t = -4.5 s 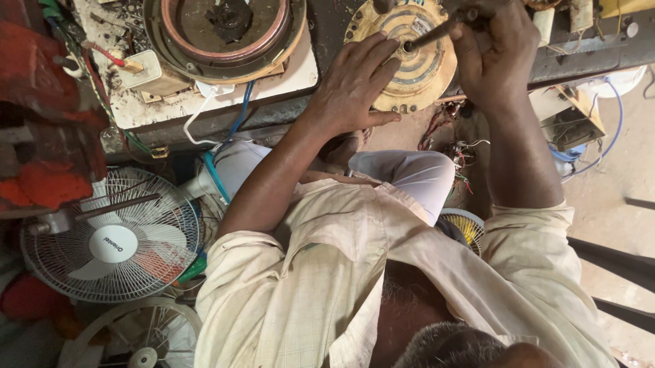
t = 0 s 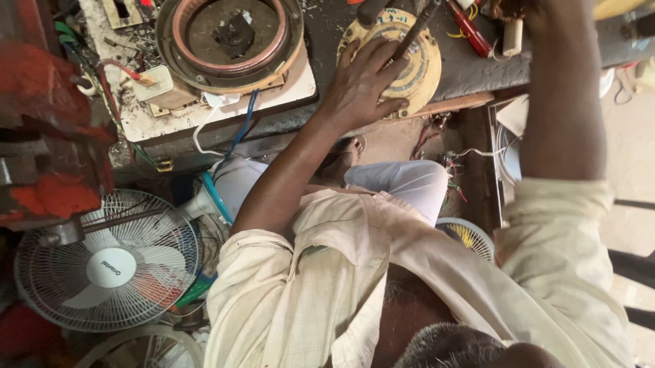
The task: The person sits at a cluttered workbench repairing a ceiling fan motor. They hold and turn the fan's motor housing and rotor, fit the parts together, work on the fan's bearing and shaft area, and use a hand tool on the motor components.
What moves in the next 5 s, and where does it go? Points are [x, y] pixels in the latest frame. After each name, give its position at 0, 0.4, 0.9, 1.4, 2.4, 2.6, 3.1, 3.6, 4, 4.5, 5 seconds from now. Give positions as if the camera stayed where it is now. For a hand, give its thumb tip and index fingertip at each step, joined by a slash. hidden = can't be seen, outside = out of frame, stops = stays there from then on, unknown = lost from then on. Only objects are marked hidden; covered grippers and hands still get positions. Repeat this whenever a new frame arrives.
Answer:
round cream fan motor cover: [391, 63] [391, 63] [391, 63] [391, 63] [391, 63] [392, 64] [391, 65] [367, 52] [368, 54] [371, 89] [370, 95]
black-handled hammer: hidden [508, 31] [491, 30] outside hidden hidden hidden hidden hidden hidden hidden
small steel ball bearing: hidden hidden hidden hidden hidden hidden hidden [395, 64] [440, 110] [478, 147] [508, 176]
left hand: [405, 107]/[403, 59] [406, 107]/[405, 58] [405, 107]/[405, 59] [403, 105]/[403, 58] [399, 118]/[393, 60] [393, 130]/[401, 68] [390, 123]/[392, 54] [380, 93]/[340, 20] [381, 95]/[343, 21] [378, 115]/[348, 47] [365, 122]/[356, 55]

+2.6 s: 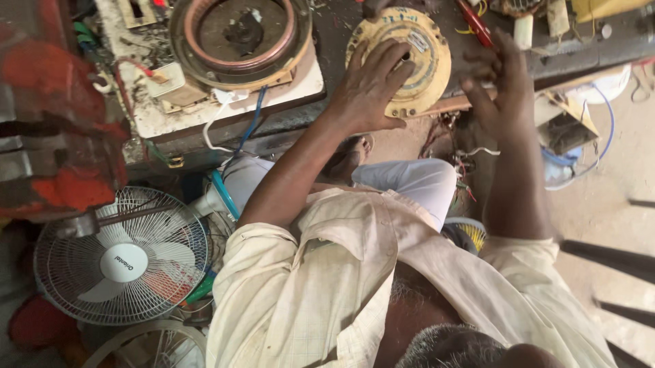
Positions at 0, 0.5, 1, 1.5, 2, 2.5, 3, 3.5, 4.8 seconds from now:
round cream fan motor cover: [399, 61] [399, 62] [375, 49] [377, 51] [381, 86] [381, 91] [394, 80] [400, 58] [387, 63]
small steel ball bearing: hidden hidden [402, 61] [448, 106] [487, 144] [517, 174] [470, 136] [450, 143] [407, 77]
left hand: [401, 127]/[409, 65] [398, 120]/[399, 51] [388, 89]/[348, 18] [388, 92]/[351, 19] [385, 112]/[356, 44] [373, 119]/[364, 52] [385, 116]/[378, 45] [396, 106]/[383, 37] [365, 69]/[333, 28]
right hand: [464, 80]/[498, 35] [441, 147]/[456, 111] [415, 146]/[428, 113] [397, 78]/[416, 39] [410, 103]/[428, 96] [513, 178]/[521, 176] [465, 145]/[473, 131] [444, 150]/[452, 132] [407, 79]/[410, 52]

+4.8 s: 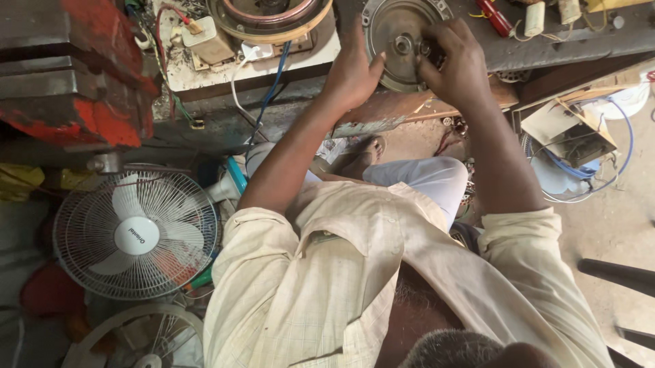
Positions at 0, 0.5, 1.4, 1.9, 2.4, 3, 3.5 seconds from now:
black-handled hammer: hidden hidden hidden hidden hidden [498, 63] [444, 65]
small steel ball bearing: [424, 48] [402, 44] stops
left hand: [383, 53]/[356, 14] [394, 97]/[382, 60] [390, 106]/[378, 75] [392, 104]/[379, 73] [382, 93]/[383, 71] [385, 106]/[385, 77] [384, 106]/[383, 75]
right hand: [423, 59]/[428, 32] [413, 59]/[408, 41] [403, 64]/[400, 50] unknown

